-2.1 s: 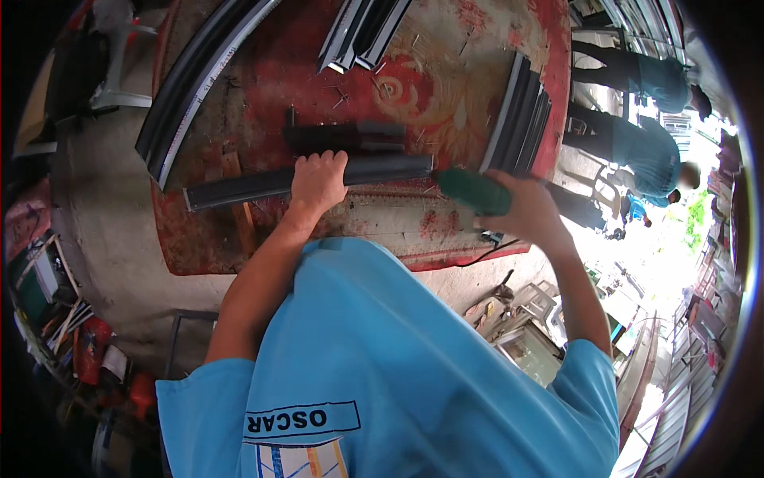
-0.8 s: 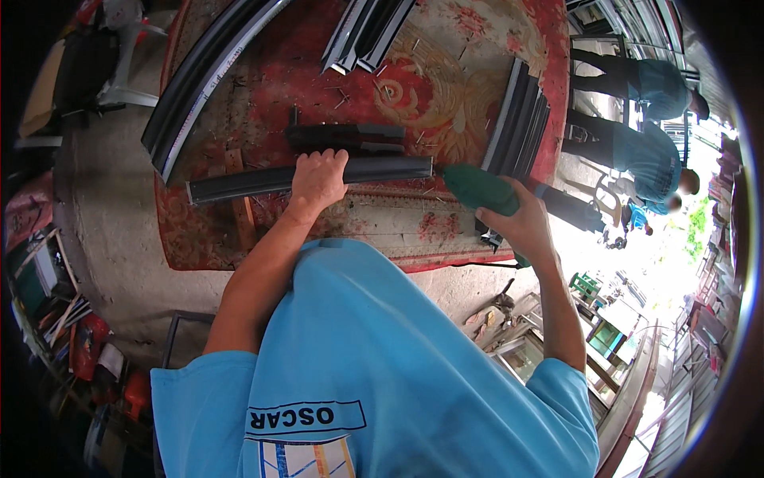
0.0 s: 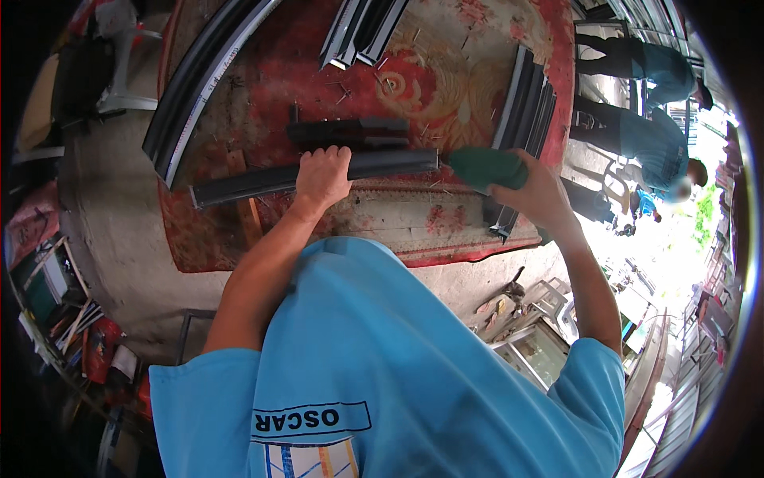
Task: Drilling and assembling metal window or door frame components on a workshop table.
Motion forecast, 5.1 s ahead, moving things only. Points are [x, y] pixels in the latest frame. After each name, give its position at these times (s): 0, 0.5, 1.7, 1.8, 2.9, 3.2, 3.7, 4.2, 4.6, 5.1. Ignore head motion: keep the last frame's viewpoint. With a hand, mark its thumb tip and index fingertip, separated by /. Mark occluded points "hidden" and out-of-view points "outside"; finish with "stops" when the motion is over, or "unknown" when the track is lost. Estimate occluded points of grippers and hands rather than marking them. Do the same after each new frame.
green corded electric drill: [489, 168] [481, 177] [470, 243] [469, 240] [474, 230] [477, 230] [472, 235] [499, 230] [506, 205] [505, 201]
black aluminium frame profile: [315, 173] [313, 172] [248, 46] [251, 33] [242, 67] stops
black aluminium frame profile: [343, 25] [343, 25] [343, 25] [343, 25] outside [375, 131] [345, 195] [336, 188] stops
left hand: [348, 178]/[342, 158] [350, 176]/[345, 155] [280, 50]/[245, 22] [277, 38]/[247, 7] [286, 48]/[303, 47] [255, 162]/[257, 150] [268, 190]/[268, 172] [365, 194]/[361, 168] [366, 197]/[365, 176] [366, 198]/[365, 176]
right hand: [492, 193]/[504, 161] [485, 199]/[496, 161] [464, 259]/[476, 246] [464, 257]/[478, 242] [471, 246]/[487, 228] [474, 246]/[494, 222] [466, 250]/[488, 231] [494, 249]/[507, 234] [505, 223]/[514, 208] [504, 218]/[512, 204]

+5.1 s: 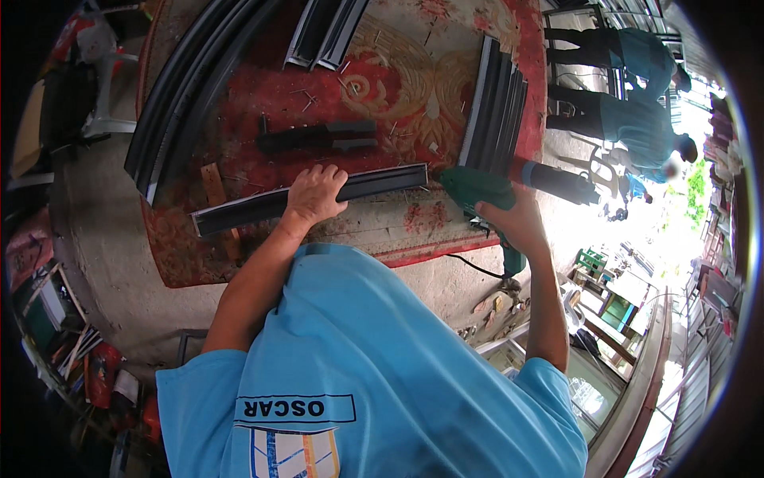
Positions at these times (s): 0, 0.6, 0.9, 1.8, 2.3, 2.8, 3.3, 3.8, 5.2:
green corded electric drill: [480, 190] [479, 190] [478, 187] [478, 178] [479, 190] [463, 186] [464, 187] [479, 206] [484, 198]
right hand: [479, 208]/[489, 194] [481, 206]/[491, 192] [480, 205]/[492, 191] [483, 195]/[498, 171] [480, 212]/[493, 184] [470, 213]/[481, 175] [473, 205]/[487, 184] [479, 227]/[490, 203] [491, 209]/[498, 199]

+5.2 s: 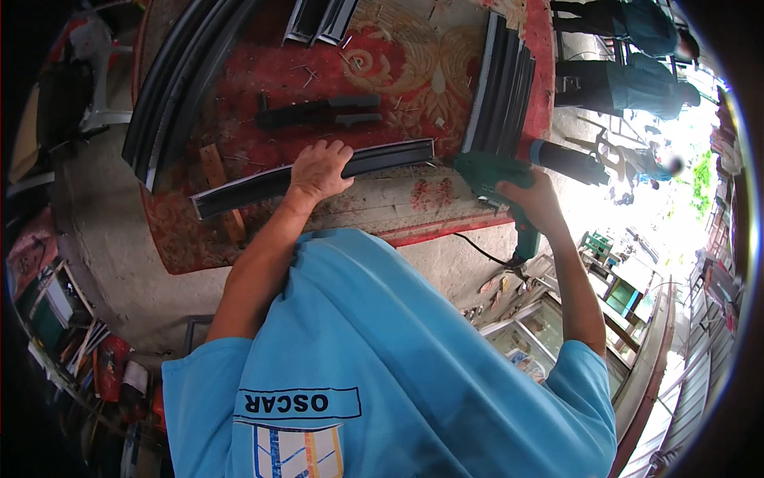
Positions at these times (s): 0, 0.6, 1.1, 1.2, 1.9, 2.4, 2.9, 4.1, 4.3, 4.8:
green corded electric drill: [493, 174] [498, 177] [495, 178] [493, 177] [469, 181] [489, 178] [473, 234] [463, 211] [467, 203] [474, 167]
black aluminium frame profile: [314, 174] [314, 174] [314, 173] [314, 173] [314, 172] [314, 169] [333, 132] [294, 150] stops
left hand: [348, 178]/[344, 157] [348, 178]/[344, 156] [347, 178]/[343, 156] [346, 178]/[342, 156] [349, 177]/[345, 155] [346, 174]/[339, 153] [358, 149]/[335, 107] [299, 156]/[309, 169] [339, 160]/[321, 141] [331, 154]/[320, 136]
right hand: [500, 185]/[507, 175] [509, 182]/[509, 177] [502, 188]/[507, 181] [500, 190]/[505, 181] [472, 212]/[483, 170] [497, 180]/[496, 184] [471, 248]/[479, 236] [464, 230]/[472, 212] [469, 223]/[480, 201] [475, 191]/[488, 163]

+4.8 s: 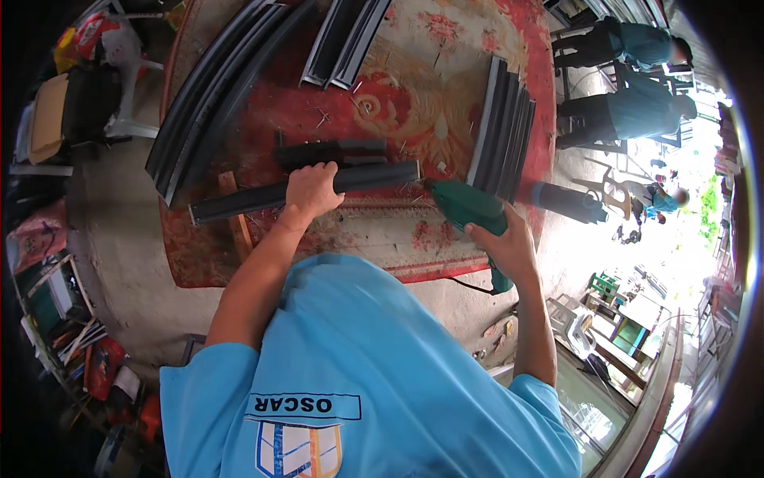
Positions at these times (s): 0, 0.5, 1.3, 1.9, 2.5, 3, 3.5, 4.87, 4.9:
green corded electric drill: [469, 208] [466, 205] [461, 203] [452, 198] [468, 198] [470, 185] stops
right hand: [469, 230]/[483, 204] [465, 225]/[479, 202] [464, 228]/[478, 197] [457, 225]/[466, 186] [474, 211]/[482, 196] [472, 207]/[483, 182] [469, 204]/[481, 179] [468, 205]/[483, 171] [469, 203]/[483, 170]

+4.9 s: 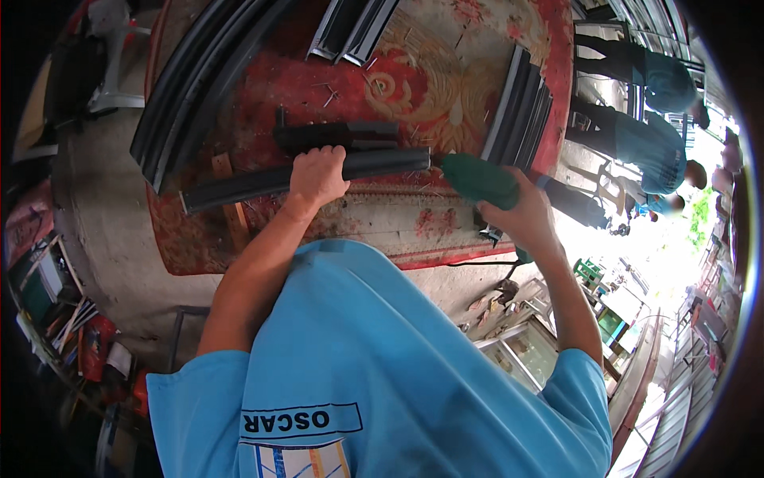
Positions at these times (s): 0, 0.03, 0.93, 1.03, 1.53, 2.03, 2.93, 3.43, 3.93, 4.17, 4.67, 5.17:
green corded electric drill: [480, 180] [482, 181] [490, 171] [478, 176] [493, 205] [463, 256] [447, 243] [458, 234] [459, 244] [467, 259] [453, 260] [471, 242]
black aluminium frame profile: [307, 174] [307, 174] [309, 172] [308, 174] [302, 170] [286, 138] [219, 81] stops
black aluminium frame profile: [335, 27] [335, 27] [335, 27] [335, 27] [335, 27] [335, 27] outside outside [347, 76] [357, 189] [305, 213] [314, 204]
left hand: [343, 177]/[336, 161] [343, 177]/[336, 161] [345, 174]/[337, 157] [344, 175]/[337, 157] [340, 174]/[333, 155] [340, 130]/[314, 88] [339, 20]/[324, 17] [315, 22]/[309, 34] [259, 169]/[236, 130] [291, 214]/[267, 177] [254, 221]/[247, 188] [348, 212]/[349, 168]
right hand: [484, 207]/[500, 172] [484, 205]/[500, 170] [492, 185]/[502, 168] [483, 192]/[497, 170] [494, 225]/[500, 211] [466, 269]/[471, 260] [440, 264]/[463, 242] [456, 253]/[472, 234] [456, 262]/[468, 246] [465, 276]/[476, 260] [452, 276]/[463, 256] [469, 266]/[480, 247]

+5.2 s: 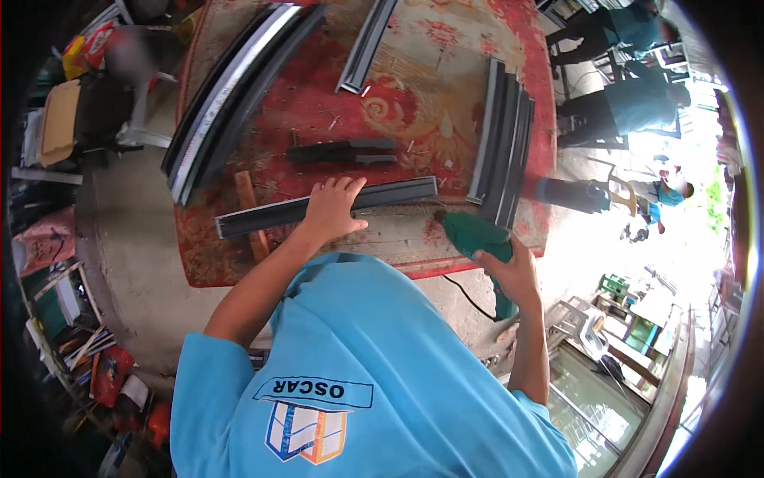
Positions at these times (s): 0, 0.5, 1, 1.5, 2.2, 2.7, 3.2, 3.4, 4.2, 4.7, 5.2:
green corded electric drill: [477, 237] [486, 200] [485, 199] [485, 198] [484, 196] [472, 200] [485, 188] [489, 199] [483, 211] stops
right hand: [477, 258]/[488, 242] [489, 214]/[499, 200] [487, 215]/[495, 200] [486, 213]/[496, 197] [489, 218]/[494, 188] [479, 226]/[484, 191] [489, 200]/[495, 183] [491, 220]/[498, 197] [485, 233]/[496, 203] stops

